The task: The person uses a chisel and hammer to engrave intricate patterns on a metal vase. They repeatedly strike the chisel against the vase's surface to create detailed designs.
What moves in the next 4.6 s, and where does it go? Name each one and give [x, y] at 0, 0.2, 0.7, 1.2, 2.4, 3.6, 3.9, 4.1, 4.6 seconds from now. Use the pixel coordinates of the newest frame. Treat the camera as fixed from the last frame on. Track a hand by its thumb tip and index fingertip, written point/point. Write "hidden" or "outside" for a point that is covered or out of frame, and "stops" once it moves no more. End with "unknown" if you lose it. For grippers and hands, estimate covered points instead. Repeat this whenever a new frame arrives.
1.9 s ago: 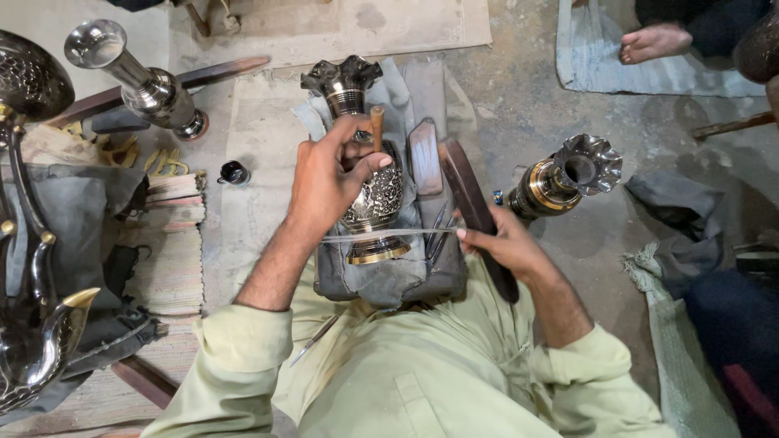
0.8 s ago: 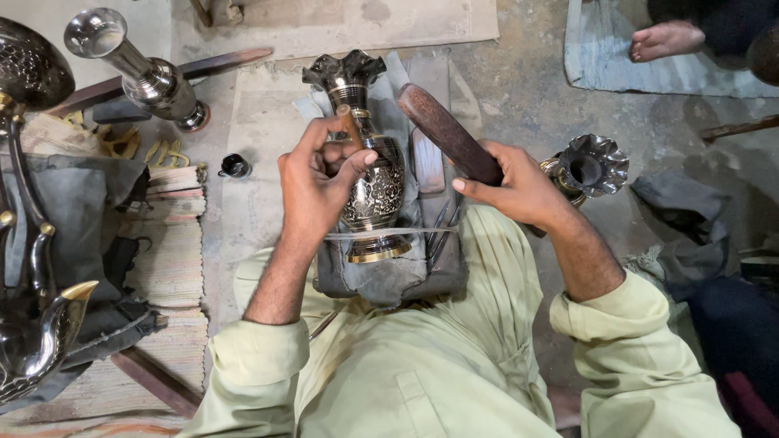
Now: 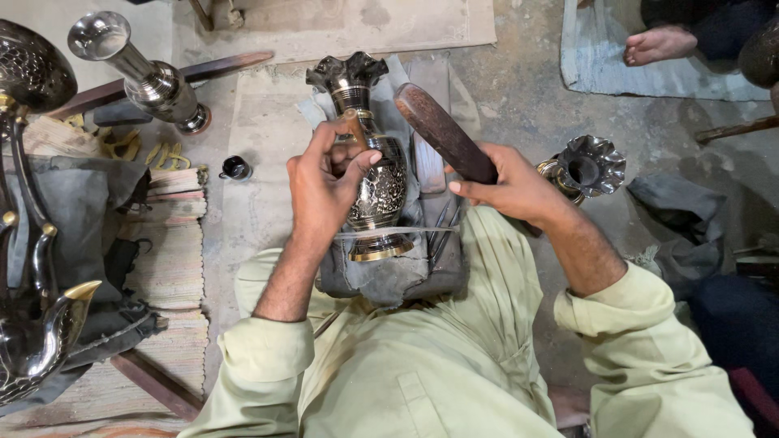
dark wooden mallet stick: [463, 150] [457, 123] [464, 58] [465, 51] [499, 50] [505, 92] [498, 103] [517, 82] [509, 117]
wooden-handled chisel: [358, 136] [356, 138] [354, 143] [365, 141] [365, 143] [388, 137] [390, 138] [387, 144] [391, 145]
left hand: [374, 152]/[354, 124] [378, 153]/[353, 123] [378, 150]/[351, 131] [381, 153]/[356, 126] [378, 156]/[358, 128] [389, 159]/[389, 124] [389, 163]/[387, 129] [390, 167]/[386, 131] [387, 170]/[387, 137]
right hand: [451, 188]/[448, 170] [459, 148]/[475, 131] [477, 69]/[471, 51] [472, 70]/[478, 51] [487, 63]/[481, 41] [493, 112]/[511, 97] [498, 112]/[508, 95] [494, 113]/[514, 104] [503, 128]/[505, 110]

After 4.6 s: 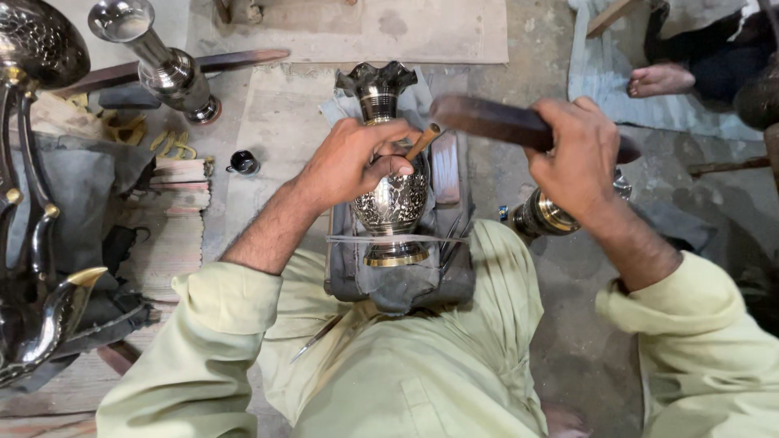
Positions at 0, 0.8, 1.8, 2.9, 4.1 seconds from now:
dark wooden mallet stick: [533, 129] [540, 130] [521, 77] [538, 68] [523, 131]
wooden-handled chisel: [419, 146] [394, 126] [401, 141] [405, 151] [336, 143]
left hand: [412, 171]/[415, 138] [402, 146]/[400, 109] [406, 161]/[393, 128] [401, 168]/[399, 131] [355, 158]/[342, 136]
right hand: [525, 139]/[531, 122] [531, 136]/[528, 114] [514, 97]/[520, 80] [519, 107]/[538, 89] [511, 164]/[541, 125]

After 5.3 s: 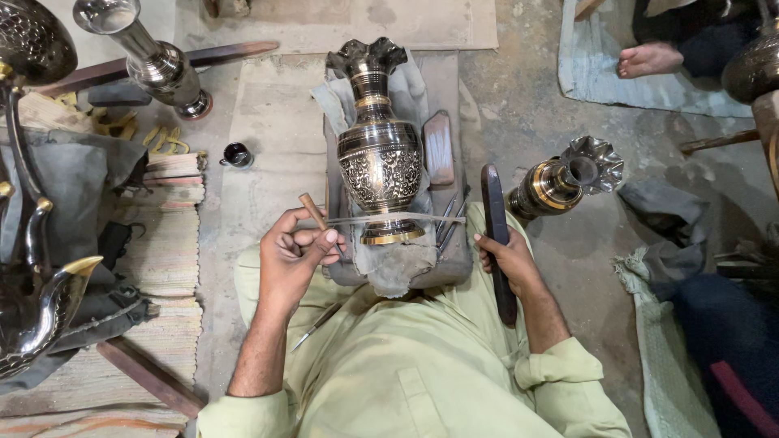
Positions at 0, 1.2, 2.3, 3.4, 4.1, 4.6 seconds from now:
dark wooden mallet stick: [499, 246] [484, 226] [490, 250] [451, 215] [378, 253] [436, 207]
wooden-handled chisel: [321, 224] [306, 228] [297, 224] stops
wooden-handled chisel: [316, 326] [316, 326] [320, 318] [327, 224] [342, 239] [351, 248]
left hand: [332, 234]/[325, 215] [317, 240]/[304, 222] [317, 324]/[315, 312] [361, 222]/[351, 215] [339, 243]/[342, 235] [347, 256]/[349, 231]
right hand: [477, 237]/[487, 238] [459, 234]/[469, 225] [471, 242]/[476, 243] [412, 243]/[432, 217] [400, 256]/[395, 233] [417, 235]/[434, 216]

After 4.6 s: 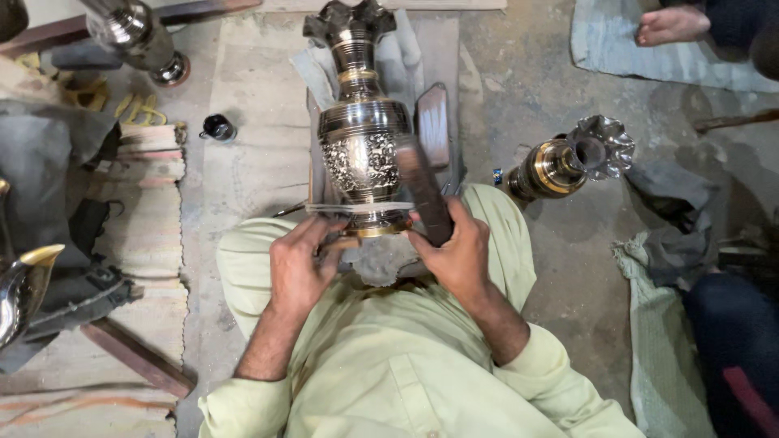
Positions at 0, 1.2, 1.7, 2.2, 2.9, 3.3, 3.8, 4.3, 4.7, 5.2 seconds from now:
dark wooden mallet stick: [428, 201] [345, 242] [419, 185] [370, 220] [426, 188] [425, 184] [474, 217] [510, 167] [519, 161] [538, 149]
wooden-handled chisel: [337, 245] hidden [336, 253] [340, 244] [277, 209] [283, 179] [347, 159] [410, 165] [408, 167] [404, 166]
left hand: [335, 251]/[337, 225] [327, 242]/[324, 228] [321, 251]/[328, 231] [333, 241]/[327, 231] [288, 212]/[288, 200] [304, 190]/[296, 166] [357, 181]/[352, 157] [397, 177]/[400, 155] [395, 179]/[400, 160] [385, 175]/[397, 156]
right hand: [408, 231]/[426, 211] [375, 249]/[364, 224] [399, 226]/[414, 204] [388, 232]/[392, 212] [403, 227]/[423, 210] [400, 226]/[419, 201] [460, 226]/[448, 212] [495, 204]/[505, 175] [533, 173]/[536, 144] [537, 177]/[540, 141]

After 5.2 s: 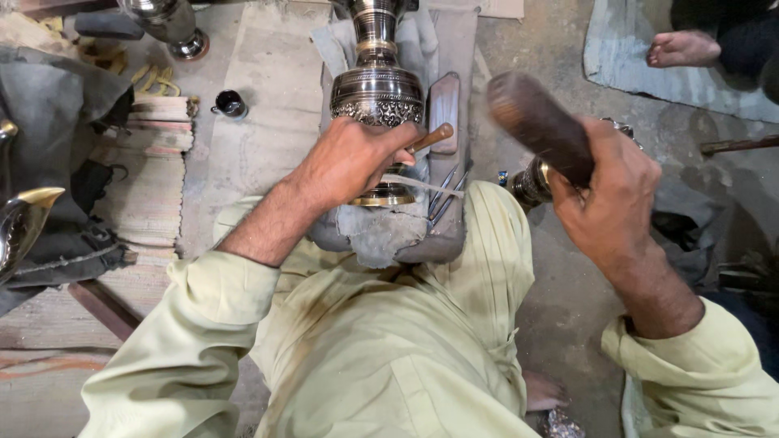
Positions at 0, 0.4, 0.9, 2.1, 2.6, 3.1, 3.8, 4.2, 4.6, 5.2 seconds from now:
dark wooden mallet stick: [560, 140] [557, 134] [561, 132] [574, 117] [546, 107] [566, 99] [521, 97] [553, 84] [542, 83] [511, 80]
left hand: [400, 153]/[414, 135] [394, 155]/[412, 133] [389, 157]/[406, 134] [374, 158]/[382, 150] [368, 159]/[379, 144] [366, 158]/[371, 154] [358, 166]/[372, 162] [360, 164]/[379, 159] [358, 167]/[372, 167] [359, 167]/[371, 159]
right hand: [555, 169]/[564, 131] [558, 161]/[566, 122] [562, 146]/[562, 105] [563, 128]/[546, 81] [555, 119]/[532, 68] [546, 114]/[510, 73] [528, 103]/[501, 58] [518, 88]/[483, 59] [506, 91]/[471, 59] [487, 87]/[455, 53]

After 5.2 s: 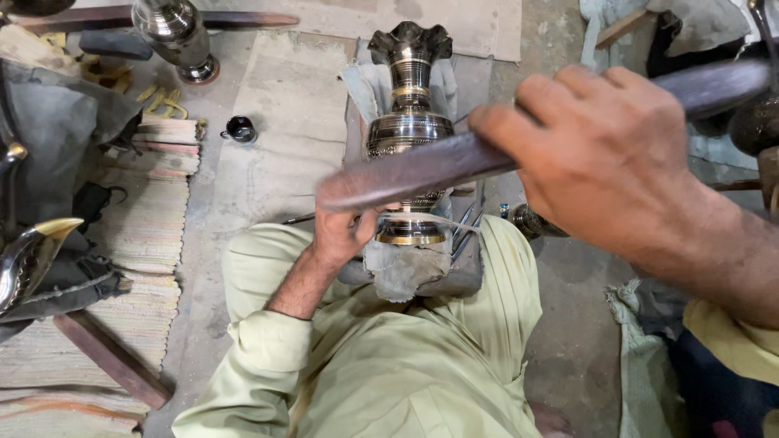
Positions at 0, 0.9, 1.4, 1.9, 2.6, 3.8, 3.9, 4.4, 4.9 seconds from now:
dark wooden mallet stick: [542, 137] [490, 199] [432, 274] [483, 199] [547, 113] [594, 79] [577, 64] [592, 74] [579, 62]
wooden-handled chisel: hidden [307, 190] [308, 229] [342, 141] [440, 107] [428, 99] [423, 107] [424, 104] [416, 107]
left hand: [373, 198]/[386, 192] [334, 199]/[323, 188] [331, 239]/[323, 226] [363, 175]/[358, 149] [429, 144]/[434, 113] [417, 138]/[425, 103] [409, 134]/[427, 104] [408, 137]/[422, 107] [406, 138]/[414, 107]
right hand: [519, 142]/[494, 112] [508, 200]/[508, 182] [452, 282]/[451, 253] [448, 249]/[471, 233] [554, 141]/[563, 105] [581, 96]/[578, 58] [567, 84]/[579, 47] [572, 90]/[572, 51] [560, 71]/[563, 39]

